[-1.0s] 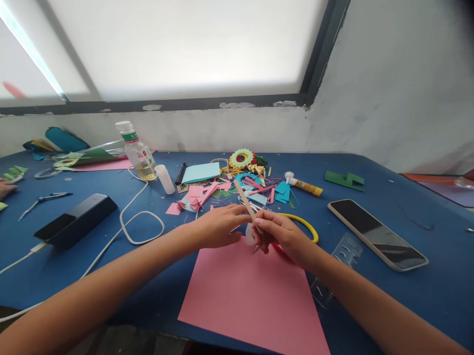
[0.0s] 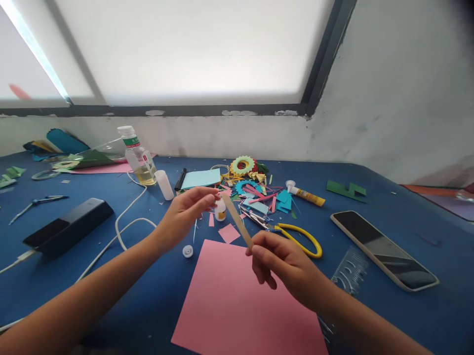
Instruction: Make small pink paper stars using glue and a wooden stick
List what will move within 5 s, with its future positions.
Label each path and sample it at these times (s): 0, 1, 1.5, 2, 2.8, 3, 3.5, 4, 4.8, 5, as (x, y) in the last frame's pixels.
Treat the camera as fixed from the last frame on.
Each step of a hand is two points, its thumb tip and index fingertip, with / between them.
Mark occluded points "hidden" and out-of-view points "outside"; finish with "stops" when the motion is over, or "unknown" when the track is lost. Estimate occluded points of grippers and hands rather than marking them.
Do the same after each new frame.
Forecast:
wooden craft stick: (241, 228) (234, 252) (237, 253) (235, 253) (239, 250) (238, 251) (236, 253) (235, 250) (239, 264) (240, 263)
left hand: (217, 198)/(221, 194) (224, 227)/(227, 245) (231, 239)/(234, 248) (228, 249)/(228, 251) (223, 248)/(219, 253) (223, 243)/(223, 251) (228, 250)/(230, 256) (235, 255)/(243, 254) (240, 269)/(250, 279) (241, 271)/(248, 284)
right hand: (250, 245)/(250, 258) (237, 265)/(235, 292) (235, 270)/(240, 286) (227, 275)/(241, 285) (232, 265)/(243, 283) (232, 267)/(242, 283) (227, 272)/(240, 284) (236, 257)/(241, 284) (238, 262)/(255, 290) (239, 262)/(257, 294)

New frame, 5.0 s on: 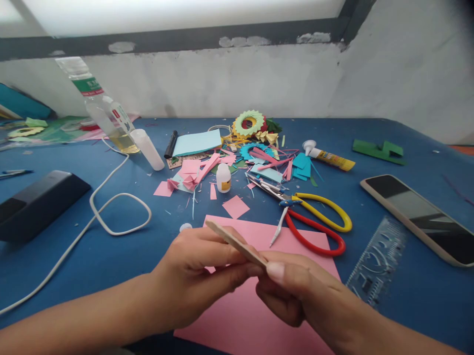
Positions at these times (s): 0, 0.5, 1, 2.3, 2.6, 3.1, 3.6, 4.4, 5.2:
wooden craft stick: (256, 257) (254, 257) (260, 240) (253, 244) (260, 236) (260, 236) (253, 242) (248, 241) (255, 234)
left hand: (258, 270)/(271, 288) (255, 267)/(274, 287) (251, 260)/(266, 258) (244, 252)/(249, 262) (244, 245)/(244, 257) (242, 234)/(248, 229) (251, 247)/(256, 255) (247, 249)/(251, 263) (242, 233)/(247, 242)
right hand: (256, 259)/(288, 305) (255, 262)/(275, 305) (259, 248)/(262, 283) (258, 262)/(248, 271) (263, 258)/(255, 269) (260, 257)/(257, 275) (259, 259)/(251, 268) (257, 261)/(248, 260) (255, 247)/(263, 282)

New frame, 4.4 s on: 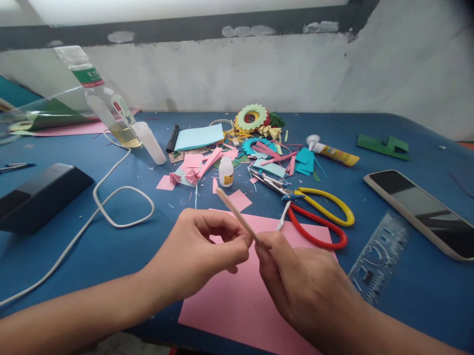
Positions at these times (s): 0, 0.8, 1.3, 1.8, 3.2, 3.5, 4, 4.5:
wooden craft stick: (252, 233) (259, 226) (259, 230) (250, 238) (261, 248) (260, 236) (258, 244) (260, 239)
left hand: (251, 240)/(255, 253) (246, 224)/(251, 232) (247, 224)/(241, 262) (259, 243)/(268, 246) (261, 242)/(278, 248) (257, 234)/(267, 241) (249, 237)/(257, 255) (253, 234)/(263, 251)
right hand: (261, 251)/(252, 251) (260, 238)/(267, 271) (262, 243)/(257, 271) (256, 258)/(254, 284) (267, 249)/(263, 268) (262, 248)/(271, 282) (260, 256)/(276, 291) (260, 255)/(283, 292)

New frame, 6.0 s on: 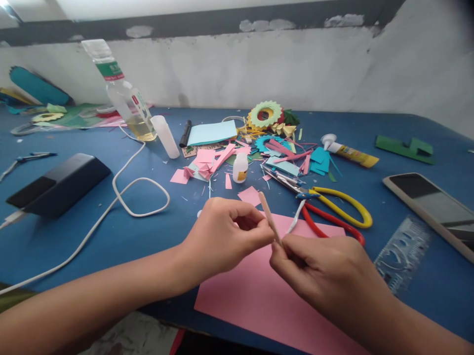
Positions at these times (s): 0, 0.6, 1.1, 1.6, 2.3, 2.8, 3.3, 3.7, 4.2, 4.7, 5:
wooden craft stick: (275, 233) (277, 234) (280, 234) (291, 230) (280, 231) (277, 230) (289, 228) (292, 232) (292, 235) (295, 252) (312, 242)
left hand: (264, 228)/(266, 239) (263, 227)/(267, 239) (262, 227)/(268, 240) (249, 202)/(249, 228) (274, 225)/(277, 230) (267, 224)/(266, 232) (266, 217)/(267, 225) (273, 231)/(284, 232) (274, 234)/(295, 238) (273, 244)/(298, 262) (285, 244)/(308, 257)
right hand: (281, 240)/(300, 275) (284, 244)/(304, 281) (286, 250)/(313, 291) (293, 244)/(318, 289) (284, 243)/(298, 278) (280, 237)/(291, 264) (288, 236)/(312, 282) (290, 246)/(316, 296) (290, 252)/(316, 298) (291, 266)/(315, 321) (302, 255)/(328, 317)

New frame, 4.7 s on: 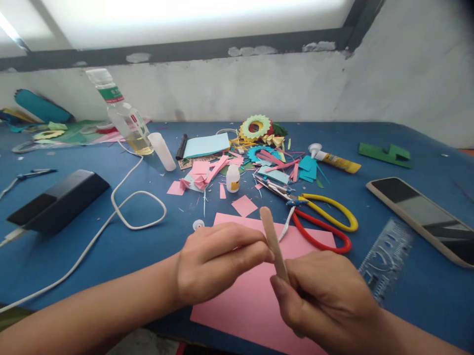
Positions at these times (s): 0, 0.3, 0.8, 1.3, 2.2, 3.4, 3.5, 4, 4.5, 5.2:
wooden craft stick: (278, 257) (291, 247) (277, 238) (271, 235) (277, 229) (274, 242) (275, 243) (273, 257) (283, 236) (265, 236)
left hand: (259, 250)/(279, 266) (268, 250)/(286, 261) (268, 235)/(274, 236) (271, 230)/(271, 238) (266, 238)/(261, 251) (251, 243)/(276, 250) (253, 244)/(275, 250) (253, 244)/(274, 247) (267, 238)/(275, 239) (261, 232)/(260, 242)
right hand: (275, 271)/(298, 321) (283, 259)/(308, 316) (277, 244)/(295, 281) (270, 243)/(286, 270) (271, 240)/(293, 272) (274, 256)/(290, 299) (274, 256)/(291, 298) (270, 264)/(287, 303) (279, 247)/(298, 290) (264, 244)/(281, 266)

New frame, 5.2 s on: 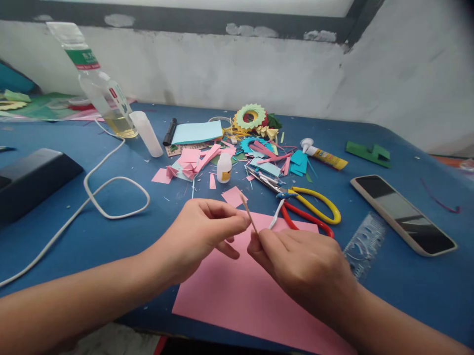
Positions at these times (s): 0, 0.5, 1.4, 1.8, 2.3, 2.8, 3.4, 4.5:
wooden craft stick: (254, 227) (255, 225) (259, 241) (267, 226) (260, 225) (256, 225) (263, 226) (257, 229)
left hand: (250, 223)/(249, 233) (249, 225)/(251, 230) (248, 239)/(251, 247) (264, 240)/(265, 232) (255, 223)/(253, 231) (254, 226)/(245, 236) (261, 233)/(257, 237) (248, 233)/(252, 239)
right hand: (253, 235)/(268, 257) (256, 236)/(268, 263) (259, 246)/(258, 266) (267, 234)/(266, 255) (258, 241)/(269, 272) (261, 238)/(282, 288) (261, 238)/(276, 289) (261, 241)/(263, 265)

